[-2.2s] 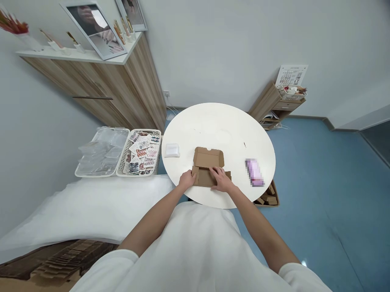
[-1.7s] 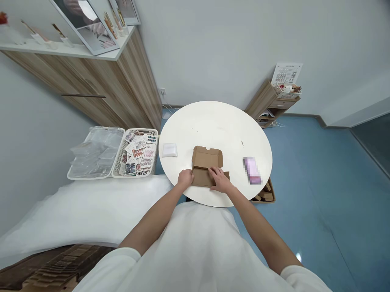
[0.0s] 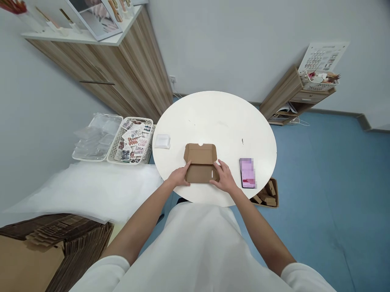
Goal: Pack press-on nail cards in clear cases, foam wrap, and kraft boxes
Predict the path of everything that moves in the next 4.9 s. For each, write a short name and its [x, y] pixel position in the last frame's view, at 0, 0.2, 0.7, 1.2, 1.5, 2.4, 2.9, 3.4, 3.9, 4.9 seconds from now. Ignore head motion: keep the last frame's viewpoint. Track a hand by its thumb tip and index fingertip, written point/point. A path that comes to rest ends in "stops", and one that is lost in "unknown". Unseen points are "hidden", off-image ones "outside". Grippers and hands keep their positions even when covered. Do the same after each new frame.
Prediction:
brown kraft mailer box: [200, 164] [202, 164] [203, 166] [208, 164] stops
left hand: [190, 186]/[191, 162] [193, 187]/[191, 162] [199, 191]/[194, 165] [202, 189]/[199, 163] [205, 187]/[201, 162] [200, 176]/[194, 166] [198, 178]/[195, 172] [193, 176]/[190, 172] [161, 155]/[159, 150] [160, 147]/[159, 144]
right hand: [212, 181]/[215, 163] [222, 176]/[229, 166] [218, 175]/[218, 171] [222, 177]/[223, 174] [220, 175]/[225, 174] [222, 176]/[224, 171] [222, 178]/[224, 172] [226, 174]/[233, 165] [172, 154]/[174, 150] [171, 145]/[172, 144]

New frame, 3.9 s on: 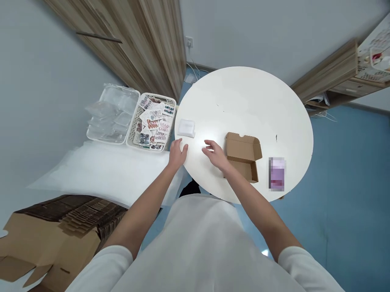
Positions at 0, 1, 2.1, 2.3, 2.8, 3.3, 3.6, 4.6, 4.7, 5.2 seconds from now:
brown kraft mailer box: [243, 157] [243, 157] [243, 157] [243, 157] [243, 157] [243, 157] [243, 157] [240, 163] stops
white foam-wrapped case: [186, 128] [192, 132] [236, 170] [236, 171] [235, 172] [231, 173] [230, 172] [232, 165] stops
left hand: [187, 146]/[184, 139] [185, 135]/[183, 131] [232, 180]/[234, 175] [234, 187]/[237, 176] [233, 186]/[225, 177] [233, 186]/[228, 170] [228, 187]/[231, 178] [230, 177]/[232, 168] [230, 178]/[232, 169] [225, 165]/[224, 155]
right hand: [205, 149]/[205, 143] [198, 135]/[199, 134] [245, 178]/[243, 173] [247, 178]/[244, 177] [247, 181]/[245, 181] [242, 184]/[241, 182] [241, 184]/[239, 181] [257, 167]/[254, 159] [255, 170]/[253, 161] [256, 172]/[254, 163]

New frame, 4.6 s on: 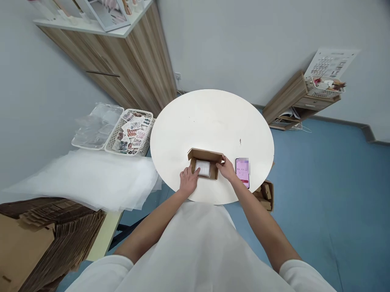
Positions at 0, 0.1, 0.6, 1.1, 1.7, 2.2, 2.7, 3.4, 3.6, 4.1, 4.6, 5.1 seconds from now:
brown kraft mailer box: [205, 163] [205, 165] [205, 165] [202, 168] [202, 168] [201, 170] [202, 171] [197, 174] [199, 175] [200, 170] stops
left hand: [197, 177]/[200, 169] [197, 177]/[199, 169] [191, 165]/[191, 156] [186, 153]/[190, 161] [192, 171]/[190, 165] [188, 174]/[187, 169] [187, 175]/[187, 168] [185, 182]/[189, 167] [187, 177]/[190, 166] [187, 168]/[190, 162] stops
right hand: [218, 164]/[217, 158] [218, 168]/[217, 160] [219, 169]/[217, 162] [220, 177]/[217, 164] [215, 173]/[217, 170] [213, 178]/[216, 178] [211, 181]/[216, 178] [209, 188]/[214, 176] [211, 184]/[218, 173] [217, 175]/[215, 170] stops

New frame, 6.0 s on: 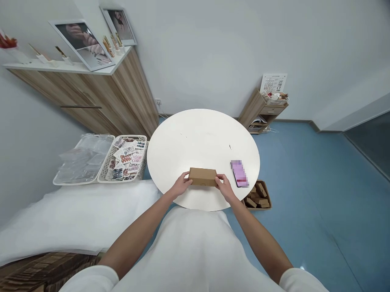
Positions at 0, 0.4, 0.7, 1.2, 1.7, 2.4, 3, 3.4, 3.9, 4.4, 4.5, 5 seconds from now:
brown kraft mailer box: [203, 177] [204, 182] [204, 183] [205, 182] [205, 182] [278, 189] [304, 189] hidden hidden hidden hidden hidden
left hand: [193, 181]/[191, 173] [196, 190]/[191, 182] [196, 189]/[191, 179] [195, 187]/[192, 178] [196, 183]/[195, 179] [272, 190]/[264, 179] [299, 198]/[290, 183] [268, 192]/[263, 184] [197, 207]/[194, 199] [176, 211]/[172, 203] [172, 211]/[168, 203] [136, 185]/[136, 183]
right hand: [217, 179]/[216, 177] [214, 189]/[217, 182] [215, 190]/[219, 181] [216, 188]/[219, 179] [217, 189]/[217, 181] [287, 200]/[285, 196] [308, 208]/[311, 203] [288, 200]/[287, 193] [224, 195]/[221, 192] [190, 193]/[187, 193] [187, 191]/[184, 190] [170, 182]/[167, 177]

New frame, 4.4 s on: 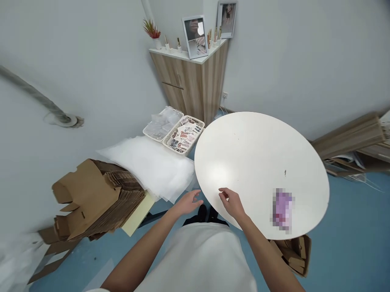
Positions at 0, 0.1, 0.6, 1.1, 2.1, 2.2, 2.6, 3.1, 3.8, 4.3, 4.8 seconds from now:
pink press-on nail card: hidden hidden [187, 136] [187, 135] [186, 133] [189, 136] [217, 162] [254, 193] [263, 206] [252, 196] [224, 168]
left hand: [203, 200]/[201, 191] [200, 197]/[198, 188] [183, 160]/[183, 157] [188, 145]/[186, 139] [186, 140]/[185, 138] [188, 142]/[189, 142] [212, 165]/[211, 167] [245, 193]/[240, 192] [253, 212]/[258, 194] [243, 202]/[248, 185] [217, 174]/[223, 162]
right hand: [221, 193]/[218, 191] [219, 190]/[216, 187] [207, 172]/[206, 166] [193, 140]/[192, 137] [193, 135]/[194, 129] [197, 137]/[198, 132] [226, 164]/[230, 158] [257, 205]/[264, 192] [261, 219]/[267, 201] [252, 209]/[257, 193] [227, 180]/[231, 169]

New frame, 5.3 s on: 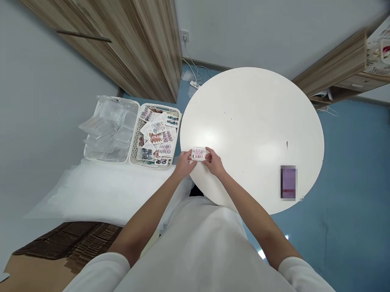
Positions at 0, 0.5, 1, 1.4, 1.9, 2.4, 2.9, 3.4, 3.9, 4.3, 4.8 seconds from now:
left hand: [196, 162]/[195, 151] [195, 159]/[191, 146] [195, 160]/[192, 147] [195, 161]/[191, 148] [195, 162]/[189, 149] [203, 177]/[196, 165] [211, 212]/[204, 196] [191, 216]/[183, 201] [139, 190]/[134, 179] [119, 174]/[106, 163] [119, 172]/[104, 160]
right hand: [204, 162]/[205, 149] [202, 160]/[204, 145] [199, 162]/[204, 147] [198, 162]/[203, 148] [207, 172]/[211, 158] [213, 191]/[210, 181] [218, 209]/[213, 199] [200, 210]/[194, 201] [150, 185]/[145, 177] [131, 168]/[125, 158] [121, 164]/[121, 160]

